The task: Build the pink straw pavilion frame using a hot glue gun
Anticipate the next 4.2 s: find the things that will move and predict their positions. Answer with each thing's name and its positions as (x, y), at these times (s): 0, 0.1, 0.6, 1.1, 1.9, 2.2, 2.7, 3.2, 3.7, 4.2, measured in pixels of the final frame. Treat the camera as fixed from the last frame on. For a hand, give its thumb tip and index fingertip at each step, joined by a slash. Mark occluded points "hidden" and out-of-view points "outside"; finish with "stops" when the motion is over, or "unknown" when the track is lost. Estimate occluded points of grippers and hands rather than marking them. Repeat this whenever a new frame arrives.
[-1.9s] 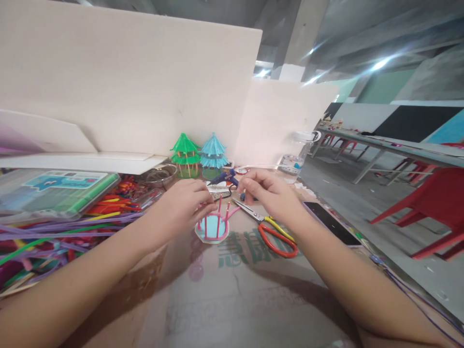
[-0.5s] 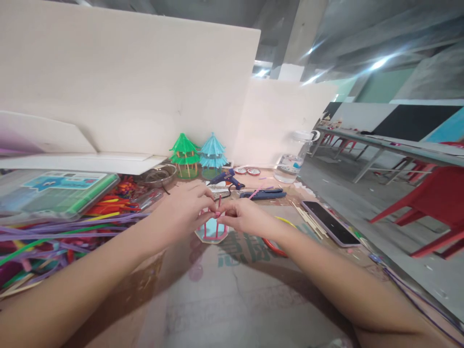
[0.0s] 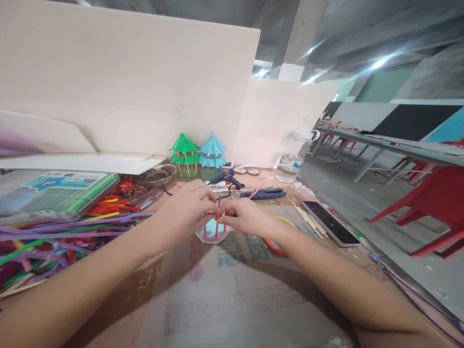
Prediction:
long pink strip: hidden hidden hidden hidden hidden hidden (234, 212) (235, 210) (235, 208) (258, 187)
left hand: (218, 213)/(219, 216) (219, 214)/(219, 217) (218, 213)/(216, 215) (220, 213)/(218, 215) (221, 213)/(217, 218) (220, 212)/(216, 215) (213, 208)/(214, 211) (219, 212)/(216, 202) (215, 196)/(207, 204) (207, 180)/(210, 178)
right hand: (217, 220)/(215, 224) (217, 220)/(215, 225) (215, 220)/(217, 225) (216, 220)/(216, 226) (218, 219)/(214, 217) (219, 214)/(221, 220) (229, 201)/(228, 205) (221, 222)/(221, 225) (231, 193)/(232, 201) (266, 161)/(258, 159)

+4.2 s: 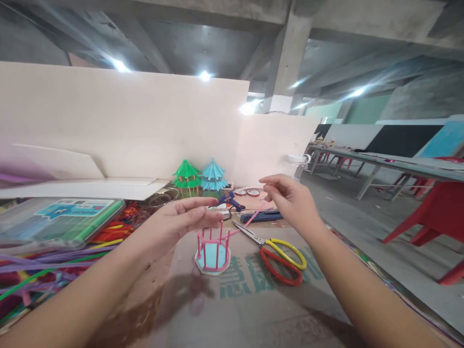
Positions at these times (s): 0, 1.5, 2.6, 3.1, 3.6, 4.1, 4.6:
long pink strip: (259, 212) (242, 208) (276, 209) (280, 205) (270, 210) (267, 215) (236, 233)
left hand: (211, 208)/(213, 204) (203, 206)/(206, 198) (222, 227)/(224, 203) (177, 179)/(181, 190) (186, 192)/(189, 176) (216, 220)/(211, 225) (216, 233)/(219, 233)
right hand: (264, 187)/(257, 185) (243, 202)/(243, 207) (239, 218)/(236, 220) (251, 207)/(245, 209) (244, 212)/(239, 215) (240, 216)/(238, 221) (243, 231)/(235, 234)

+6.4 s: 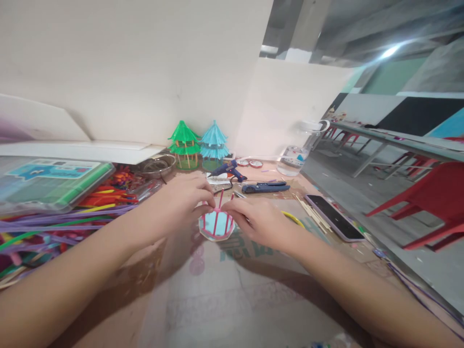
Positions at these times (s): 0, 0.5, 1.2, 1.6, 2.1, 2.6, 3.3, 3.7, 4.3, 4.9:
right hand: (230, 212)/(221, 214) (233, 213)/(225, 216) (236, 214)/(232, 218) (238, 213)/(234, 218) (232, 212)/(223, 215) (238, 211)/(231, 217) (230, 211)/(219, 212) (236, 210)/(227, 214) (238, 213)/(232, 217) (235, 212)/(232, 214)

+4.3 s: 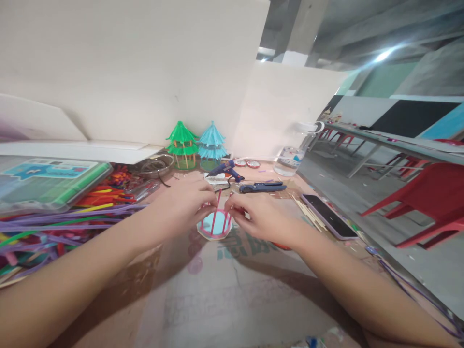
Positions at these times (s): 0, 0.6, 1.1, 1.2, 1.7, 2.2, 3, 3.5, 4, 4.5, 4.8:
long pink strip: hidden hidden hidden hidden hidden (229, 212) (299, 257) (300, 259) (239, 189) (235, 203) (233, 195)
left hand: (218, 205)/(214, 212) (217, 205)/(212, 212) (218, 205)/(213, 213) (217, 205)/(213, 212) (219, 205)/(215, 213) (215, 206)/(212, 212) (216, 206)/(212, 213) (218, 205)/(214, 211) (226, 199)/(232, 198) (226, 203)/(222, 203) (218, 202)/(210, 205)
right hand: (235, 212)/(230, 216) (232, 211)/(229, 213) (232, 212)/(228, 214) (232, 213)/(227, 215) (235, 213)/(231, 216) (233, 213)/(231, 216) (233, 213)/(232, 215) (230, 211)/(230, 212) (238, 197)/(234, 197) (228, 204)/(225, 205) (233, 202)/(225, 203)

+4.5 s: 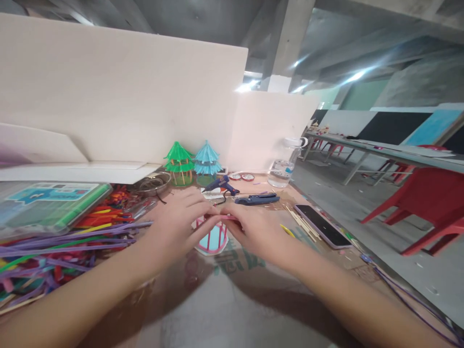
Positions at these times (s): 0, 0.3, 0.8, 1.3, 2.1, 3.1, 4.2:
long pink strip: (229, 217) (228, 210) (222, 225) (222, 225) (222, 225) (281, 216) (277, 221)
left hand: (220, 218)/(216, 219) (214, 217)/(207, 220) (212, 224)/(210, 227) (212, 223)/(210, 227) (216, 224)/(214, 226) (215, 223)/(212, 226) (213, 223)/(208, 227)
right hand: (223, 219)/(220, 220) (228, 217)/(220, 218) (229, 225)/(220, 227) (225, 226)/(220, 228) (227, 227)/(226, 232) stops

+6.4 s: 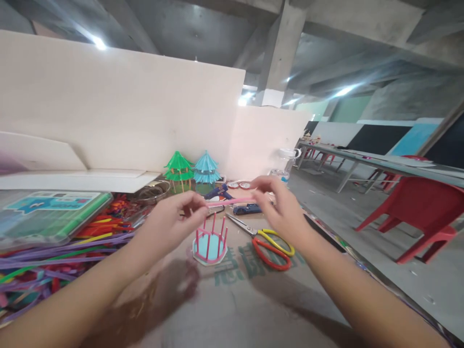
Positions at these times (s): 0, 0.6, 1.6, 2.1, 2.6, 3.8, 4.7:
long pink strip: (241, 201) (232, 183) (223, 181) (231, 180) (214, 181) (185, 214) hidden
scissors with orange and yellow handles: (264, 242) (257, 238) (222, 225) (225, 223) (231, 225) (256, 237) (260, 246)
left hand: (207, 209)/(204, 216) (191, 191)/(189, 196) (187, 185)/(186, 194) (194, 192)/(193, 198) (193, 195)/(193, 197) (192, 186)/(189, 197) (192, 198)/(185, 203)
right hand: (253, 195)/(249, 190) (264, 243)/(248, 225) (213, 234)/(202, 219) (213, 234)/(202, 216) (207, 232)/(211, 217) (253, 237)/(247, 227) (230, 258)/(221, 256)

